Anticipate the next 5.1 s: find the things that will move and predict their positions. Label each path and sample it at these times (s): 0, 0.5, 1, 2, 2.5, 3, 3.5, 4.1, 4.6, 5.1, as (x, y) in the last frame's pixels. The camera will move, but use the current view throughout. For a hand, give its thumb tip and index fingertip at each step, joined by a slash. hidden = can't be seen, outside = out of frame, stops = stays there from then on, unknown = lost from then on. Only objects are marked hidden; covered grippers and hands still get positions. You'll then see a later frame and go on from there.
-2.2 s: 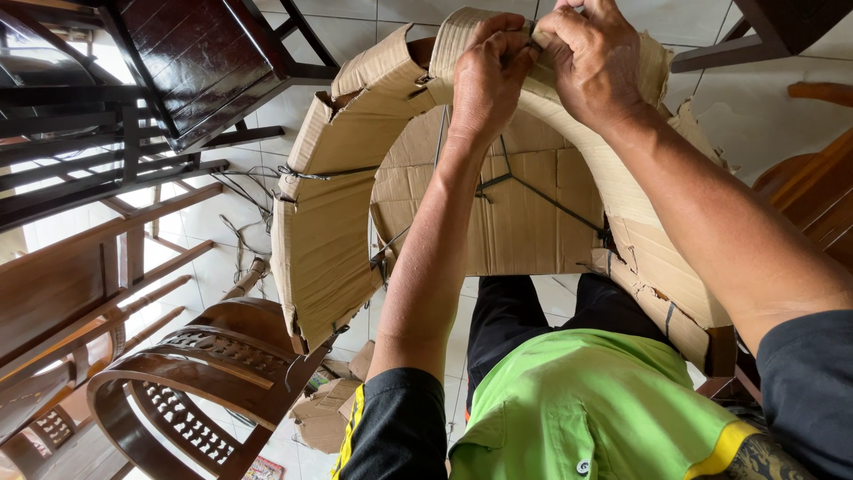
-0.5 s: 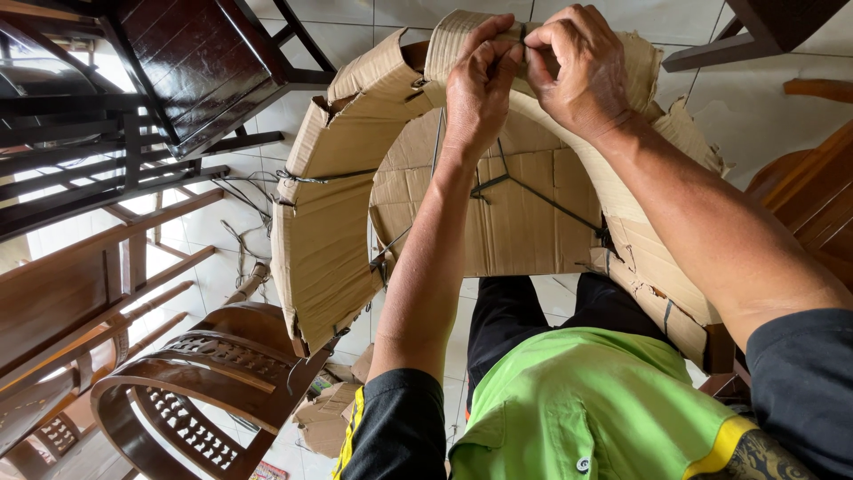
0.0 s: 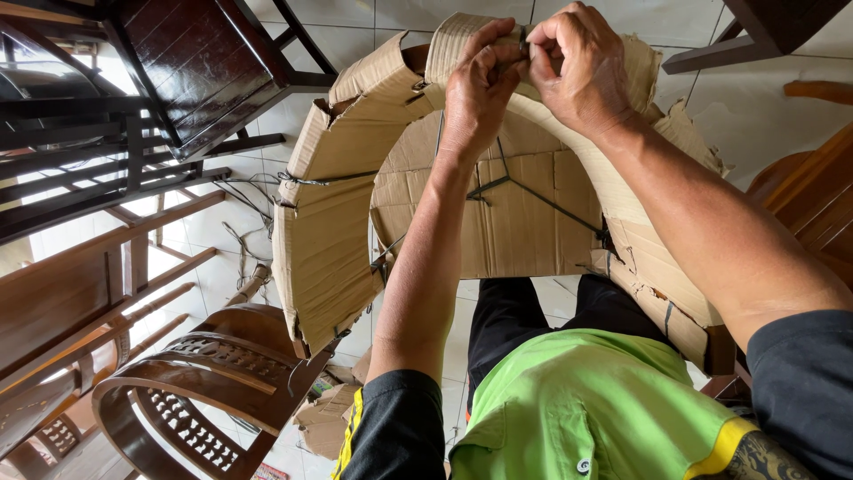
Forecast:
black tying cord: (524, 43) (525, 38) (527, 37) (524, 33) (522, 39) (521, 38) (529, 44) (514, 67) (495, 76) (496, 71)
left hand: (523, 67)/(526, 56) (522, 53)/(528, 55) (519, 52)/(525, 54) (520, 54)/(525, 56) (522, 57)/(523, 60) (521, 57)/(523, 59) (524, 67)/(524, 73) (461, 42)/(492, 57) (415, 22)/(470, 35) (500, 83)/(477, 91)
right hand: (541, 44)/(538, 43) (544, 43)/(541, 42) (545, 34)/(540, 35) (520, 44)/(535, 48) (524, 27)/(535, 39) (526, 39)/(532, 51) (532, 26)/(538, 43) (542, 24)/(547, 40) (515, 65)/(517, 75) (520, 53)/(518, 60)

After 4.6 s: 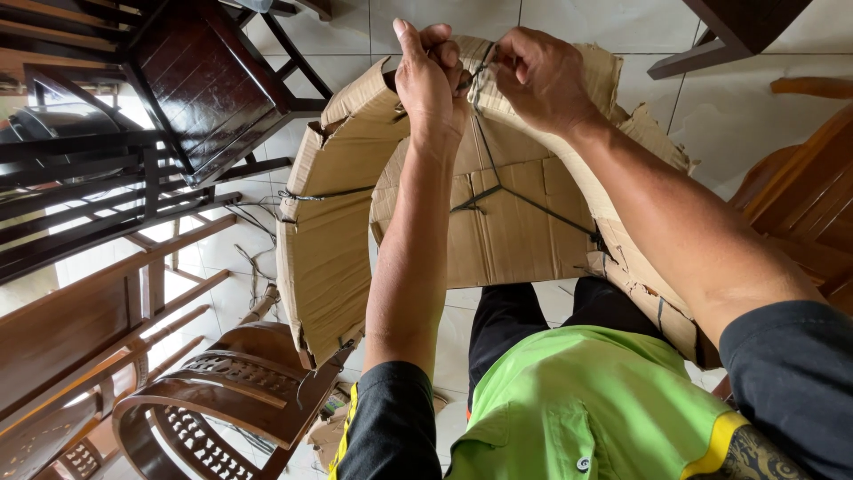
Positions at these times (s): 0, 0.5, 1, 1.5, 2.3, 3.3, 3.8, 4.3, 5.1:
black tying cord: (478, 71) (479, 66) (485, 77) (484, 76) (481, 79) (483, 50) (477, 50) (476, 45) (473, 58)
left hand: (398, 23)/(451, 32) (485, 78)/(464, 88) (476, 99)/(476, 115) (480, 103)/(482, 124) (483, 42)/(483, 35) (473, 45)/(482, 47) (468, 55)/(460, 34) (469, 66)/(435, 18) (463, 61)/(441, 12)
right hand: (497, 59)/(500, 69) (499, 45)/(498, 52) (496, 18)/(491, 35) (503, 18)/(503, 21) (498, 0)/(498, 12) (500, 35)/(495, 41) (477, 48)/(474, 47) (488, 45)/(489, 45) (482, 53)/(486, 58)

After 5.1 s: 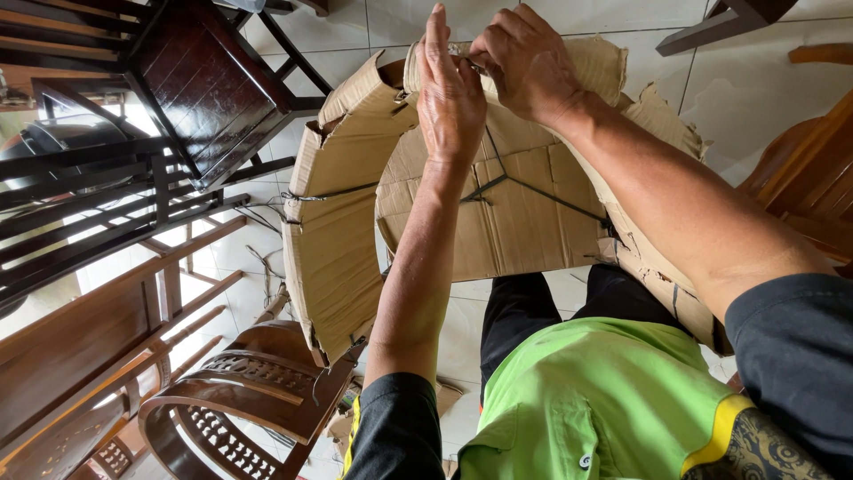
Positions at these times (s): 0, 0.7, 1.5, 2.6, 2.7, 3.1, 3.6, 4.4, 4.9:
black tying cord: (468, 59) (473, 63) (463, 54) (468, 72) (470, 73) (474, 76) (471, 76) (475, 82) (485, 106)
left hand: (458, 62)/(432, 14) (471, 69)/(469, 63) (472, 72)/(470, 72) (485, 85)/(476, 100) (487, 85)/(477, 105) (463, 64)/(464, 68) (454, 73)/(453, 105) (484, 97)/(476, 133) (471, 189)/(470, 207)
right hand: (477, 53)/(481, 58) (476, 45)/(485, 52) (471, 52)/(480, 58) (477, 34)/(488, 45) (477, 34)/(488, 45) (477, 37)/(488, 45) (477, 36)/(486, 45) (488, 28)/(506, 51) (469, 46)/(497, 21)

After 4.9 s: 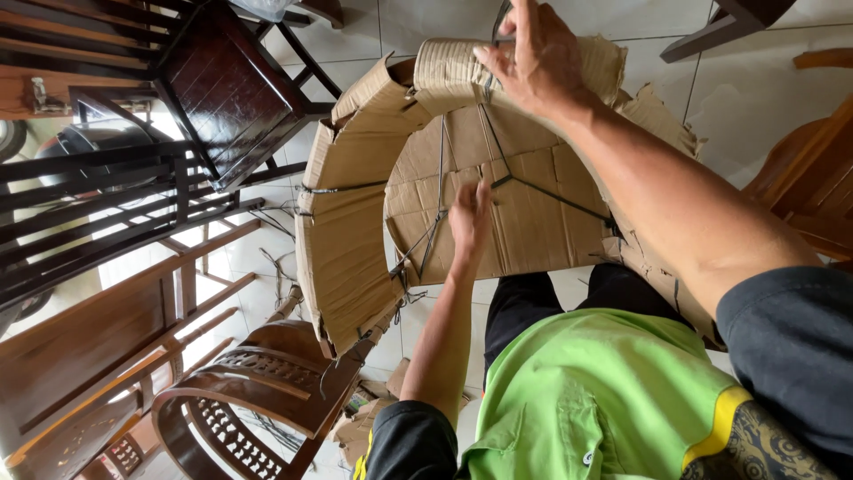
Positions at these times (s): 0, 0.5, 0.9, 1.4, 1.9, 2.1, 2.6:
cardboard-wrapped round-back chair: (498, 200) (498, 193) (498, 204) (497, 224) (493, 231) (497, 227) (484, 226)
left hand: (485, 181)/(484, 200) (483, 292)/(483, 303) (499, 242)/(498, 249) (614, 220)/(579, 181) (649, 189)/(613, 197) (653, 184)/(625, 206) (545, 181)/(548, 187)
right hand: (484, 41)/(511, 16) (560, 81)/(585, 51) (552, 96)/(575, 51) (624, 209)/(675, 151) (624, 214)/(637, 200) (617, 199)/(639, 185) (603, 202)/(638, 190)

